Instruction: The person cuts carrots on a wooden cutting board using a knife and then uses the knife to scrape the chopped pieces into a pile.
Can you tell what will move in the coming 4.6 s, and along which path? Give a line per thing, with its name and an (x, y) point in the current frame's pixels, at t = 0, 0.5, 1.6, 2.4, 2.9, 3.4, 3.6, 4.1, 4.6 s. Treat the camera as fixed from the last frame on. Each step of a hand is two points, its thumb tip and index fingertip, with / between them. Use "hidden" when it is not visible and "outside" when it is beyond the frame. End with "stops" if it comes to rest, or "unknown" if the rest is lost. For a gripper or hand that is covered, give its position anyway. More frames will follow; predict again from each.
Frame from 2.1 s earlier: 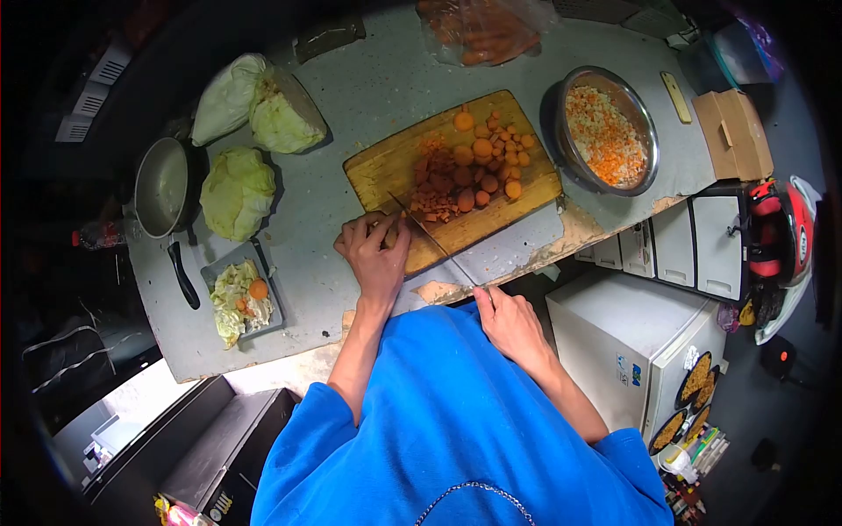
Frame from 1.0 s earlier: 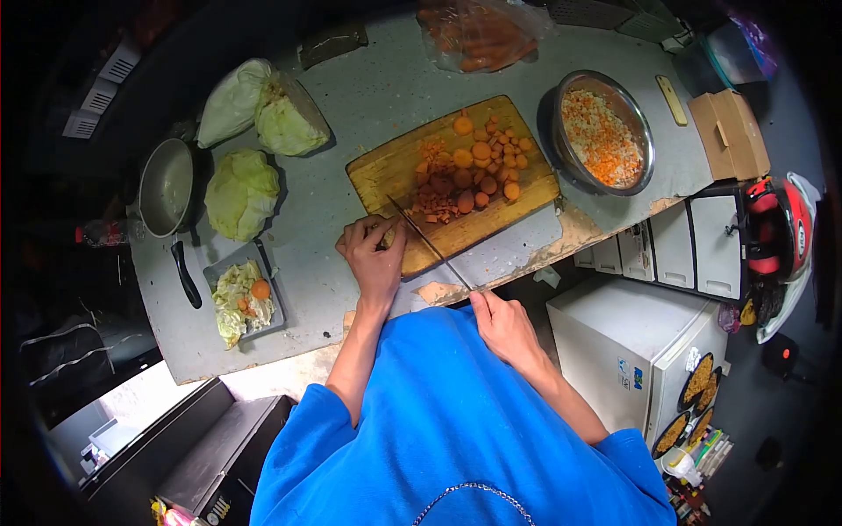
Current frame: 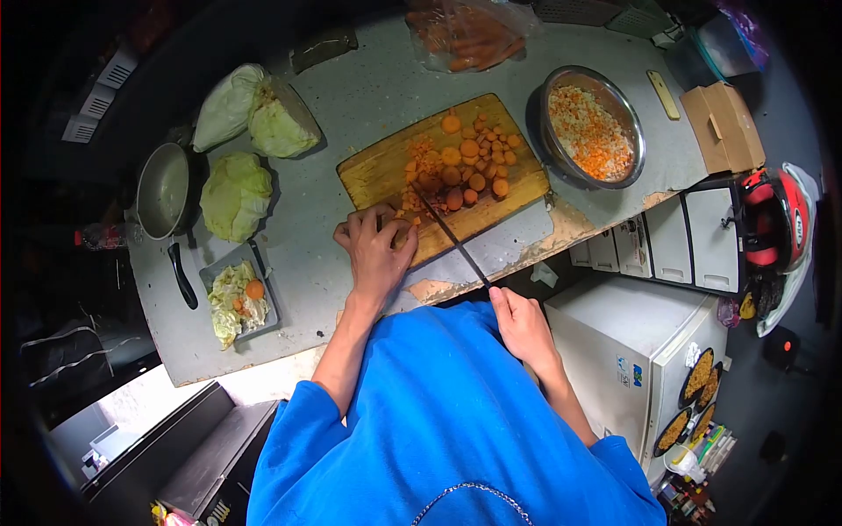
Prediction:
kitchen knife with dark blade: (457, 243) (448, 253) (441, 251) (437, 247) (446, 230) (439, 236) (434, 240) (434, 237) (432, 247)
left hand: (414, 233)/(406, 225) (416, 234)/(405, 227) (409, 233)/(404, 226) (409, 234)/(404, 227) (397, 213)/(391, 204) (399, 221)/(394, 215) (395, 218)/(390, 212) (398, 218)/(391, 212) (395, 222)/(386, 218)
right hand: (493, 288)/(501, 310) (487, 296)/(497, 316) (477, 289)/(491, 304) (474, 286)/(485, 302) (481, 272)/(488, 294) (475, 277)/(486, 301) (472, 279)/(484, 300) (475, 272)/(486, 297) (472, 286)/(479, 304)

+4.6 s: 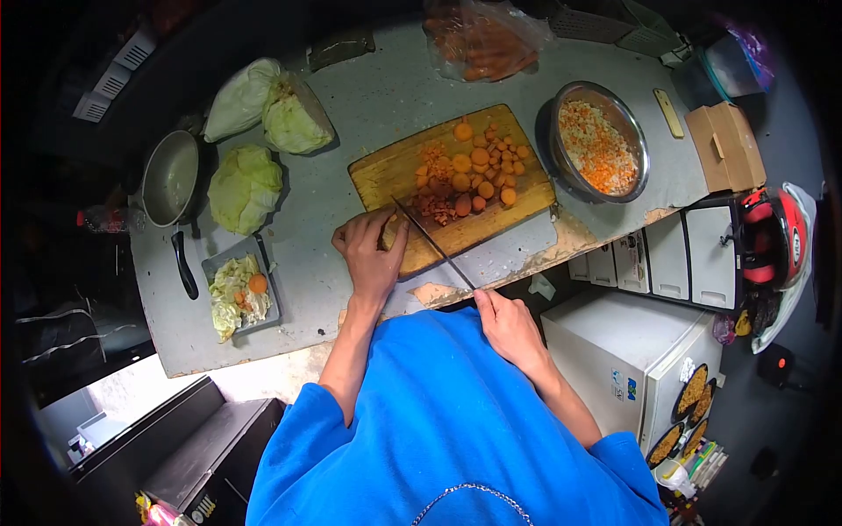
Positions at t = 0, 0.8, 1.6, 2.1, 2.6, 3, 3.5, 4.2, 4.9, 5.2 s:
kitchen knife with dark blade: (439, 251) (488, 231) (461, 235) (436, 250) (437, 250) (432, 250) (433, 246) (433, 250) (428, 250) (434, 240)
small carrot chunk: hidden (422, 180) (401, 222) stops
left hand: (404, 224)/(395, 220) (425, 183)/(416, 164) (405, 234)/(396, 221) (408, 235)/(393, 222) (406, 236)/(399, 223) (404, 234)/(401, 223) (405, 233)/(397, 221) (405, 232)/(396, 219) (402, 236)/(398, 227) (401, 237)/(398, 226)
right hand: (477, 291)/(482, 310) (514, 270)/(509, 307) (495, 273)/(496, 309) (475, 289)/(482, 308) (477, 288)/(487, 304) (467, 292)/(480, 305) (469, 288)/(481, 304) (469, 291)/(476, 307) (460, 291)/(475, 308) (468, 283)/(470, 302)

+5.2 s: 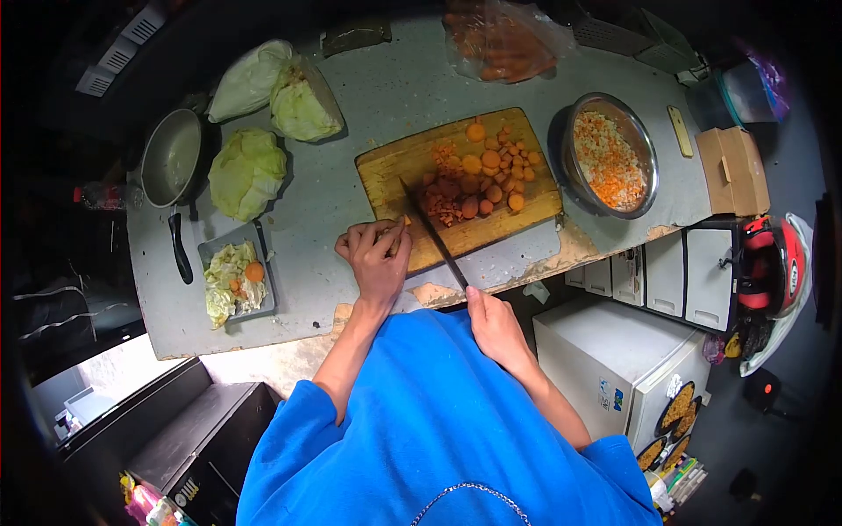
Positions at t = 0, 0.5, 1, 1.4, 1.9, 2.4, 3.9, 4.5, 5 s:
kitchen knife with dark blade: (438, 241) (432, 250) (434, 249) (464, 243) (444, 250) (436, 255) (427, 254) (466, 235) (454, 240)
left hand: (405, 235)/(402, 224) (407, 235)/(404, 226) (405, 232)/(402, 224) (403, 226)/(398, 217) (401, 229)/(396, 218) (403, 235)/(397, 228) (402, 235)/(400, 226) (415, 219)/(404, 202) (406, 239)/(396, 229)
right hand: (470, 287)/(469, 306) (465, 295)/(470, 311) (468, 287)/(474, 321) (494, 281)/(492, 319) (480, 292)/(488, 313) (472, 298)/(474, 313) (465, 296)/(476, 313) (497, 283)/(499, 316) (489, 287)/(495, 318)

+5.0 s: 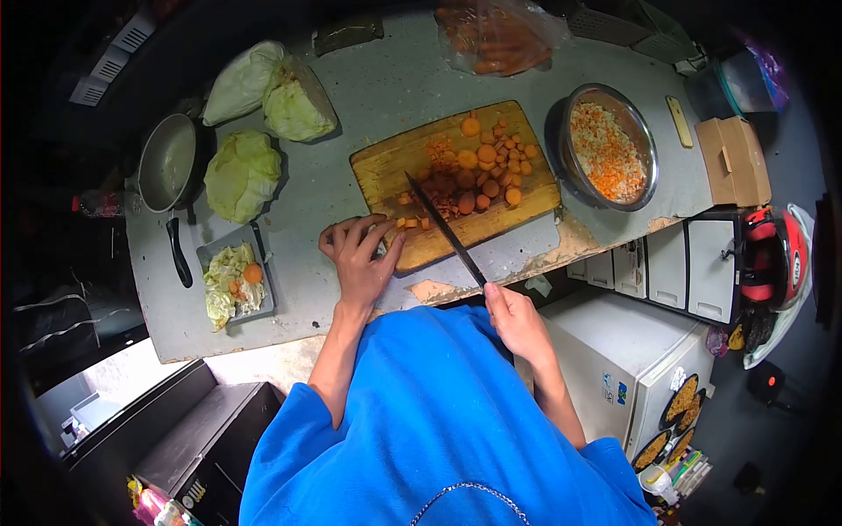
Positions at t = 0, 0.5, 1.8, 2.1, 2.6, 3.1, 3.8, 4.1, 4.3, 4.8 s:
kitchen knife with dark blade: (451, 237) (450, 242) (443, 258) (449, 255) (454, 250) (449, 253) (442, 259) (441, 259) (446, 260) (432, 250)
right hand: (487, 283)/(495, 314) (487, 287)/(494, 316) (482, 303)/(492, 321) (486, 302)/(494, 320) (492, 296)/(500, 320) (491, 298)/(504, 317) (482, 300)/(488, 320) (478, 303)/(489, 319) (484, 293)/(493, 330) (472, 293)/(476, 309)

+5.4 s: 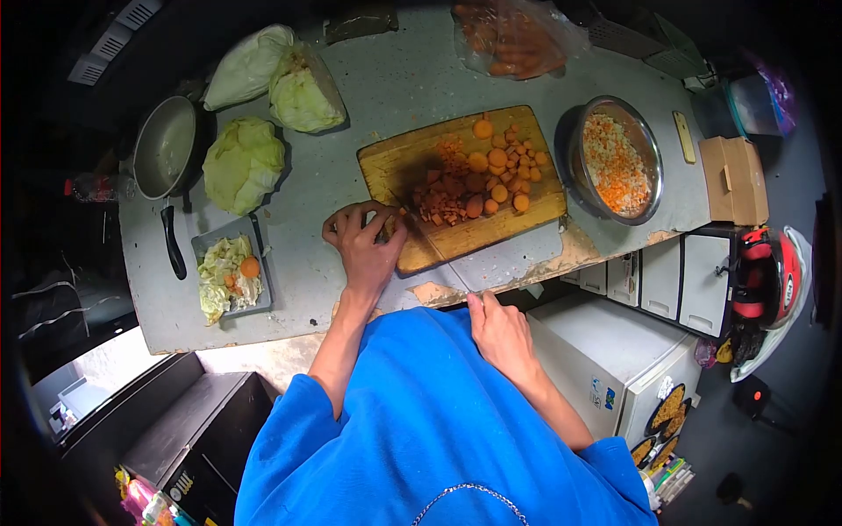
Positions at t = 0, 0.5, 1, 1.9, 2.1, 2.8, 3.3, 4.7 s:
kitchen knife with dark blade: (438, 250) (434, 244) (439, 250) (434, 249) (449, 246) (477, 232) (463, 243) (442, 247)
small carrot piece: hidden hidden hidden hidden hidden (418, 201) (407, 227) (405, 228)
left hand: (398, 225)/(394, 216) (400, 224)/(395, 218) (403, 222)/(398, 216) (403, 226)/(398, 216) (409, 230)/(403, 218) (426, 207)/(424, 195) (407, 238)/(402, 226) (408, 236)/(399, 232)
right hand: (470, 295)/(479, 309) (472, 289)/(478, 310) (475, 285)/(479, 312) (469, 288)/(478, 314) (479, 286)/(484, 319) (505, 285)/(502, 316) (497, 292)/(499, 321) (478, 291)/(482, 308)

